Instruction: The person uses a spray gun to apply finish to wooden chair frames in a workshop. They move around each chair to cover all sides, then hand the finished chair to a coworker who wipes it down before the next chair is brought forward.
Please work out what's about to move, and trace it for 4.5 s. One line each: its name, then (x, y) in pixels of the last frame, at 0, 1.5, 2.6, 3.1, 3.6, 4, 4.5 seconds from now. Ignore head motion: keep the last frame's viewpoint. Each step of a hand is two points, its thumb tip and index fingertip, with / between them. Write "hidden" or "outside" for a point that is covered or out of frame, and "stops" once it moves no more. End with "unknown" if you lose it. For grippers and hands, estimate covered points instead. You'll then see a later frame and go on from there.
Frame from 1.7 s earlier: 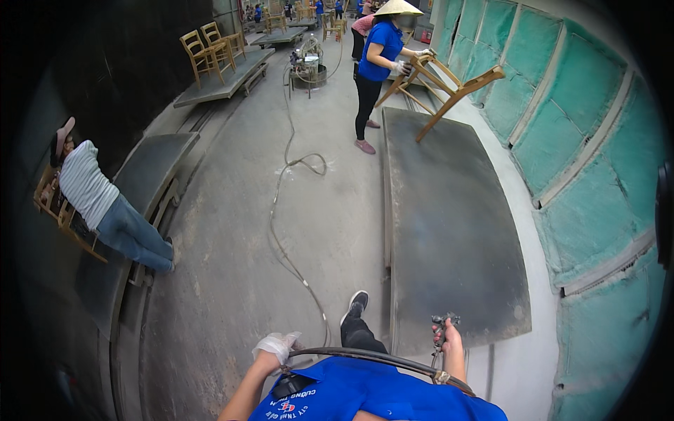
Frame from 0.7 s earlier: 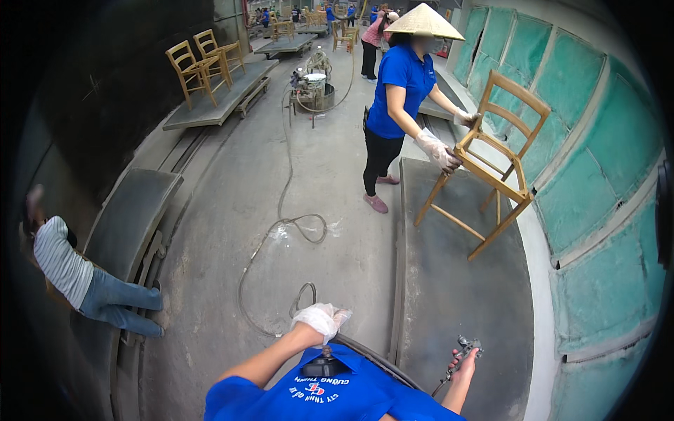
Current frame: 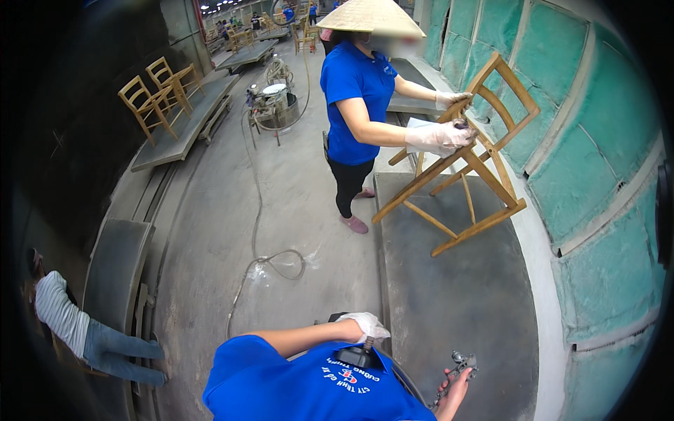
metal spray gun with hose: (461, 365) (394, 411) outside outside outside outside outside
left hand: (385, 337)/(379, 336) (426, 364)/(429, 368) (469, 392)/(455, 412) (465, 370)/(458, 393) (439, 343)/(432, 352) (434, 214)/(437, 219) (432, 336)/(425, 342)
right hand: (472, 368)/(457, 369) (387, 411)/(376, 404) outside outside outside outside outside/(387, 415)

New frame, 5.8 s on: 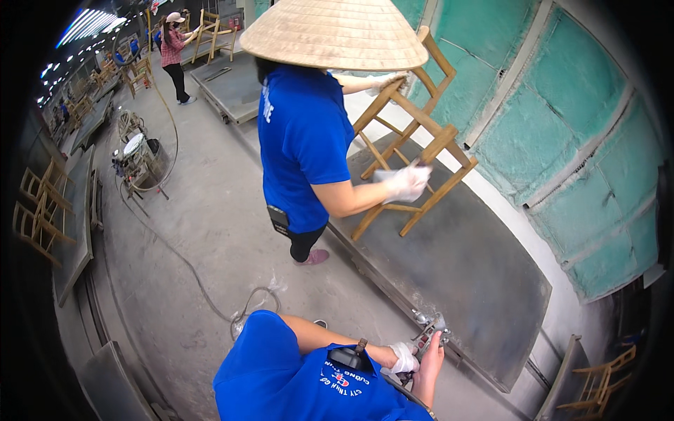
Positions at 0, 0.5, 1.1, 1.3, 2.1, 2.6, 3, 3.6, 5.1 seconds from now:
metal spray gun with hose: (432, 327) (429, 350) (431, 362) (436, 356) (439, 355) (431, 353) (440, 344) (404, 363) (409, 364)
left hand: (417, 369)/(414, 364) (433, 387)/(425, 388) (432, 400)/(424, 400) (432, 396)/(424, 393) (433, 395)/(423, 389) (432, 395)/(423, 391) (410, 385)/(404, 381) (371, 280)/(370, 295) (375, 295)/(373, 306)
right hand: (442, 332)/(427, 334) (448, 350)/(439, 359) (450, 363)/(444, 369) (454, 359)/(449, 364) (460, 357)/(449, 362) (439, 362)/(428, 363) (435, 360)/(431, 356) (405, 373)/(393, 371) (406, 369)/(395, 372)

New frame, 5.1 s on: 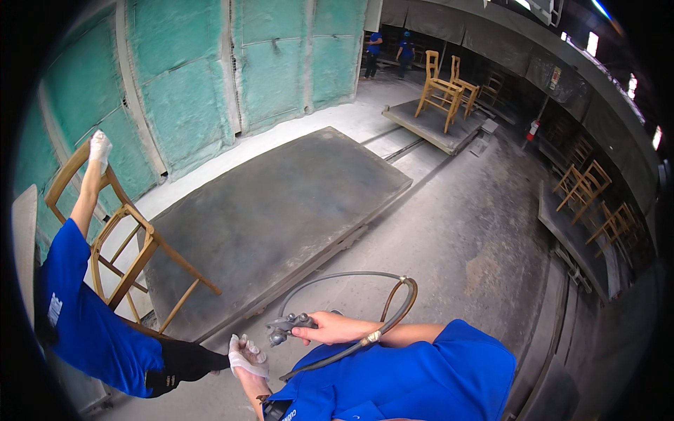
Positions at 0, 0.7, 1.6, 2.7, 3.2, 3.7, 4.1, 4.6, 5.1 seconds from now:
metal spray gun with hose: (291, 325) (347, 312) (357, 314) (346, 341) (281, 347) (271, 344) (270, 342) (262, 348) (272, 334)
left hand: (232, 336)/(242, 340) (221, 342)/(231, 347) (219, 347)/(230, 350) (218, 349)/(228, 352) (220, 344)/(231, 349) (222, 349)/(232, 347) (227, 345)/(239, 345) (247, 344)/(267, 337) (251, 330)/(270, 330)
right hand: (292, 332)/(302, 338) (378, 280)/(339, 310) (374, 268)/(341, 317) (368, 301)/(329, 346) (292, 348)/(292, 346) (280, 351)/(285, 346) (280, 354)/(280, 345) (271, 356)/(259, 339) (276, 340)/(274, 333)

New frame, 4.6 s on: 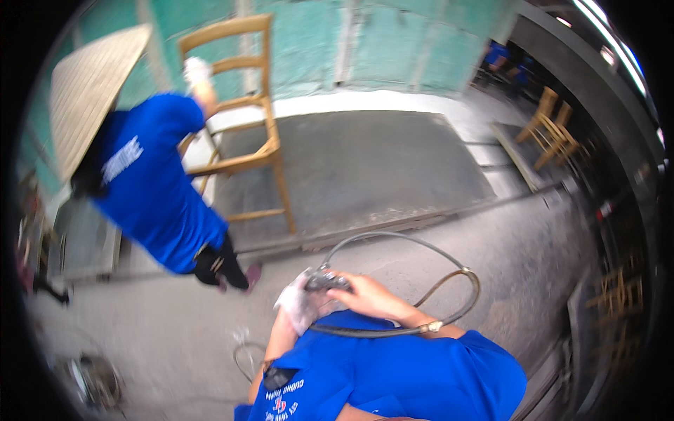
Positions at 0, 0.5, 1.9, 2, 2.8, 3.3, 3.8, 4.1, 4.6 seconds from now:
metal spray gun with hose: (326, 282) (338, 273) (478, 222) (482, 203) (471, 176) (476, 181) (481, 186) (465, 193) (431, 188)
left hand: (306, 273)/(329, 274) (314, 262)/(332, 269) (398, 247)/(398, 248) (401, 225)/(401, 229) (439, 134)/(437, 135) (567, 139)/(566, 139) (386, 197)/(384, 200) (398, 384)/(397, 388) (342, 212)/(343, 212)
right hand: (332, 293)/(326, 272) (341, 281)/(338, 273) (478, 225)/(474, 239) (483, 208)/(481, 223) (474, 177)/(476, 190) (487, 189)/(490, 198) (483, 188)/(483, 196) (468, 202)/(467, 200) (437, 194)/(436, 197)

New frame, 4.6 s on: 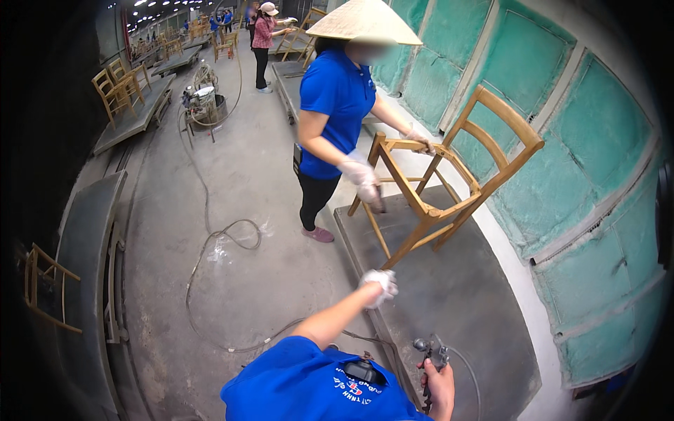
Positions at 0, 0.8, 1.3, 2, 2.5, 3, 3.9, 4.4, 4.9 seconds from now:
metal spray gun with hose: (434, 353) (432, 363) (428, 361) (420, 363) (415, 363) stops
left hand: (390, 282)/(390, 283) (406, 324)/(406, 331) (413, 320)/(414, 330) (405, 324)/(406, 332) (407, 322)/(408, 331) (407, 324)/(407, 332) (410, 327)/(411, 336) stops
right hand: (428, 360)/(426, 363) (426, 373)/(424, 374) (427, 367)/(418, 376) (416, 372)/(412, 376) (412, 371)/(409, 374) stops

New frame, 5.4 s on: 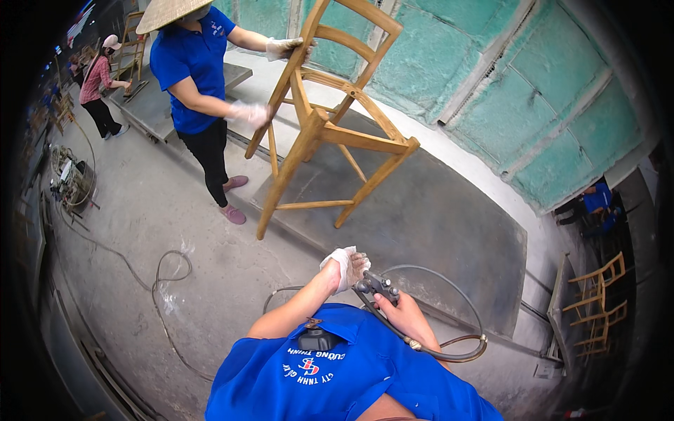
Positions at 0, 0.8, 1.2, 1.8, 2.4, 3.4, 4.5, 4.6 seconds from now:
metal spray gun with hose: (377, 287) (369, 287) (363, 286) (361, 287) (369, 287) (375, 282) hidden hidden
left hand: (354, 247)/(361, 255) (349, 246)/(355, 255) (344, 247)/(350, 256) (341, 247)/(346, 255) (348, 246)/(354, 254) (293, 270)/(296, 275) (332, 318)/(328, 318) (316, 323)/(312, 322)
right hand: (376, 297)/(377, 297) (371, 299)/(375, 297) (365, 299)/(368, 297) (360, 298)/(365, 299) (370, 294)/(371, 301) (375, 292)/(380, 293) (411, 336)/(418, 336) (410, 339)/(416, 340)

